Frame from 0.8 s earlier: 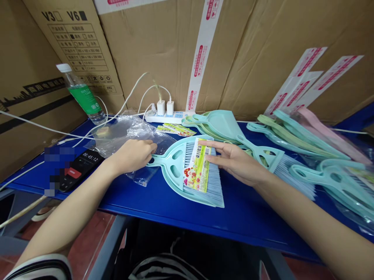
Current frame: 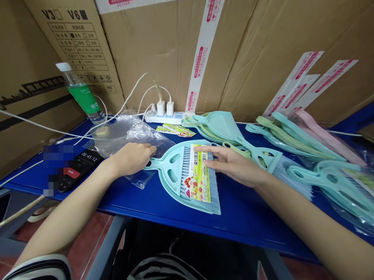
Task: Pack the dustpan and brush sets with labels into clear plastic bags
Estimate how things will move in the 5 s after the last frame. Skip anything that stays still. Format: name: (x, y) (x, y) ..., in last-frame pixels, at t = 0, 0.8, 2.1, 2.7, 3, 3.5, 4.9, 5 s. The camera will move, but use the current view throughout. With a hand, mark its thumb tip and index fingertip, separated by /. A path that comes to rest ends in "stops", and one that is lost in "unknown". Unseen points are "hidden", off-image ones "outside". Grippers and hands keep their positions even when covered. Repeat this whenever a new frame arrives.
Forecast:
mint dustpan and brush set with label: (185, 174) (182, 177) (179, 180) (178, 181) (178, 182) (177, 183) stops
right hand: (200, 163)/(188, 150) (200, 166)/(186, 154) (199, 172)/(183, 161) (198, 172)/(183, 161) (198, 172)/(182, 161) (198, 174)/(182, 162) stops

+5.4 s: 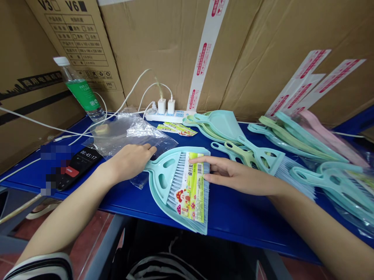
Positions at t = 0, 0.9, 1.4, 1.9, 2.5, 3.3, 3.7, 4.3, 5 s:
right hand: (201, 175)/(183, 162) (203, 178)/(184, 165) (202, 177)/(185, 165) (203, 177)/(185, 165) (204, 178)/(185, 165) (203, 179)/(185, 166) (203, 179)/(185, 165) (203, 183)/(185, 166) (205, 183)/(185, 166)

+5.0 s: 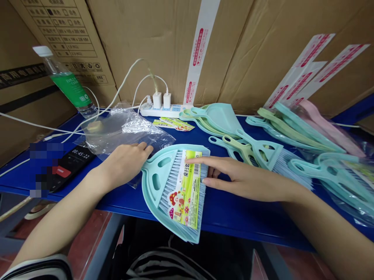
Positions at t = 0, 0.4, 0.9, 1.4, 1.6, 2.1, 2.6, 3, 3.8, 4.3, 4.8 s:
mint dustpan and brush set with label: (171, 186) (171, 186) (172, 186) (174, 183) (173, 180) (188, 169) (194, 166) (199, 160) (190, 157) (187, 157) (187, 158)
clear plastic bag: (140, 149) (140, 149) (140, 149) (138, 150) (137, 150) (137, 150) (138, 151) (140, 151) (145, 158) (150, 157) (154, 158)
left hand: (140, 154)/(143, 158) (141, 154)/(144, 157) (142, 145)/(149, 140) (143, 147)/(150, 145) (148, 146)/(147, 148) (140, 144)/(136, 143) (139, 141)/(132, 133) (149, 150)/(143, 149) (154, 146)/(154, 150) (145, 137)/(141, 135) unknown
right hand: (202, 180)/(182, 163) (201, 177)/(183, 164) (200, 174)/(182, 166) (202, 169)/(184, 165) (203, 168)/(185, 163) (201, 158)/(197, 157) (202, 161)/(193, 154) (207, 154)/(198, 145) (203, 151)/(195, 140) stops

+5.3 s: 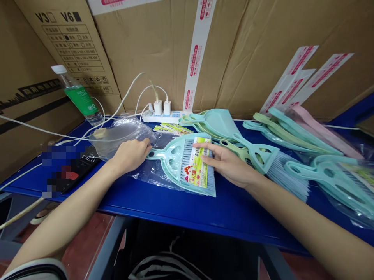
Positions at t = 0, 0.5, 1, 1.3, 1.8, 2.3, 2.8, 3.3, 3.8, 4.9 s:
mint dustpan and brush set with label: (184, 163) (187, 163) (176, 163) (170, 162) (170, 162) (170, 162) (170, 162) (169, 162) (171, 166) (177, 166)
clear plastic bag: (159, 163) (165, 164) (173, 167) (175, 169) (175, 169) (175, 168) (175, 168) (174, 169) (178, 174) (184, 179)
left hand: (148, 147)/(143, 148) (145, 150)/(146, 157) (140, 145)/(138, 149) (134, 143)/(134, 145) (133, 144)/(135, 145) (134, 143)/(135, 146) (133, 143)/(133, 145) (132, 143)/(132, 145) (167, 169)/(164, 169) (164, 189)/(163, 196)
right hand: (196, 156)/(187, 146) (198, 156)/(187, 144) (203, 156)/(194, 148) (202, 156)/(193, 151) (195, 164)/(183, 157) (192, 169)/(179, 156) (190, 177)/(188, 154) (191, 179)/(190, 157) (203, 161)/(199, 166) (213, 154)/(197, 150)

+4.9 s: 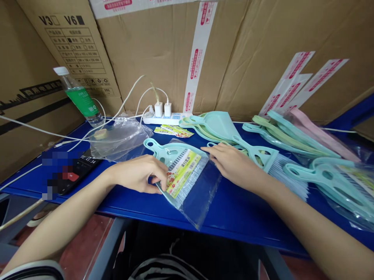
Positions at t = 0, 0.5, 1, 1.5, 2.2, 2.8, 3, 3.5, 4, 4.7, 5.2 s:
mint dustpan and brush set with label: (178, 168) (184, 161) stops
clear plastic bag: (185, 180) (189, 174) (187, 169) stops
left hand: (165, 191)/(164, 198) (160, 172)/(161, 182) (151, 163)/(157, 172) stops
right hand: (213, 156)/(198, 152) (224, 163)/(201, 147) (223, 165)/(200, 149) (221, 165)/(200, 153) (221, 165)/(199, 154) (220, 166)/(200, 155) (220, 165)/(200, 155) (220, 165)/(200, 154) (220, 165)/(199, 155) (218, 164)/(199, 154) (216, 164)/(200, 152)

